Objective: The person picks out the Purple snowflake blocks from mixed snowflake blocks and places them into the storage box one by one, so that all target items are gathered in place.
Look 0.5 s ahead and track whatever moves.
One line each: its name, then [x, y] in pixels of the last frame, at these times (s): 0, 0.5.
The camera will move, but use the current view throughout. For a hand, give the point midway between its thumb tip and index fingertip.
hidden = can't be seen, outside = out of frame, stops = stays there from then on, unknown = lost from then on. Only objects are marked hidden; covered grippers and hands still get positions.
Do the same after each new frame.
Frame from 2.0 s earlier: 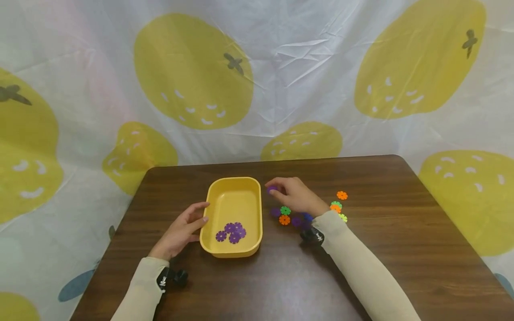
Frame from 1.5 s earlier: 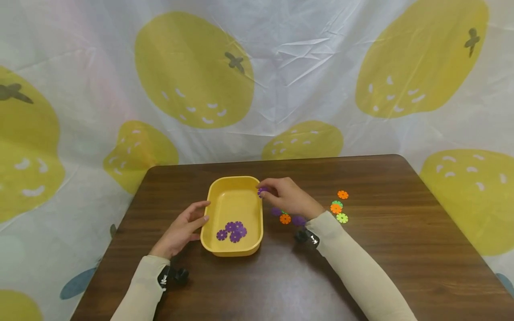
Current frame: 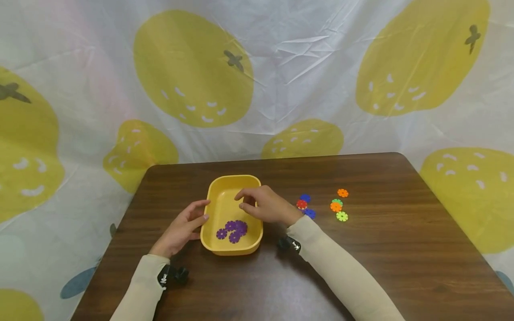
right hand: [242, 201] [253, 197]

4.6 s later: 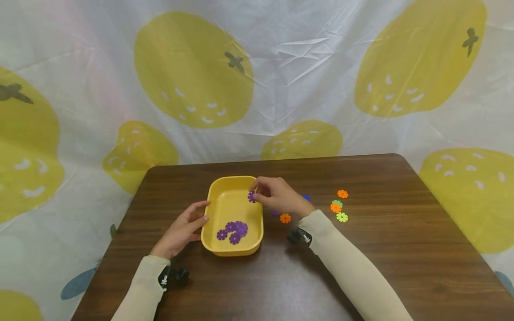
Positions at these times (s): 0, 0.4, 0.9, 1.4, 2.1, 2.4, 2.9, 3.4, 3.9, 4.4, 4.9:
purple snowflake block: [252, 197] [241, 200] [234, 207] [231, 213] [230, 220] stops
right hand: [254, 193] [245, 197] [237, 203] [235, 210] [240, 203] [248, 199] [262, 194] [274, 194] [275, 207] [277, 210] [275, 205]

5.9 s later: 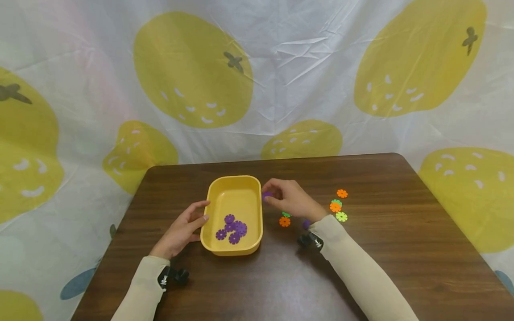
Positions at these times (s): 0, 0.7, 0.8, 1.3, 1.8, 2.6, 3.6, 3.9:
purple snowflake block: [267, 195] [248, 195] [245, 196] [232, 198] [228, 206] [223, 221] stops
right hand: [266, 195] [249, 194] [247, 194] [234, 196] [231, 204] [232, 205] [252, 196] [264, 194]

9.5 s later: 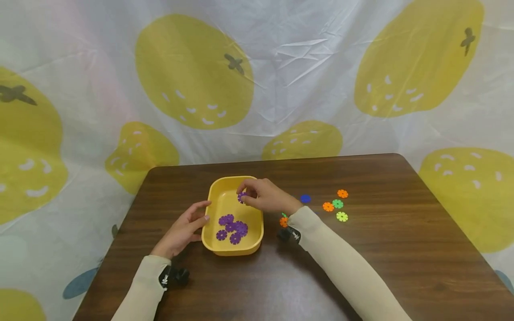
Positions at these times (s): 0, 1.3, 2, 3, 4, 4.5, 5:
purple snowflake block: [242, 197] [229, 225] stops
right hand: [244, 195] [241, 204] [255, 204] [299, 211] [308, 224] [309, 224] [301, 217]

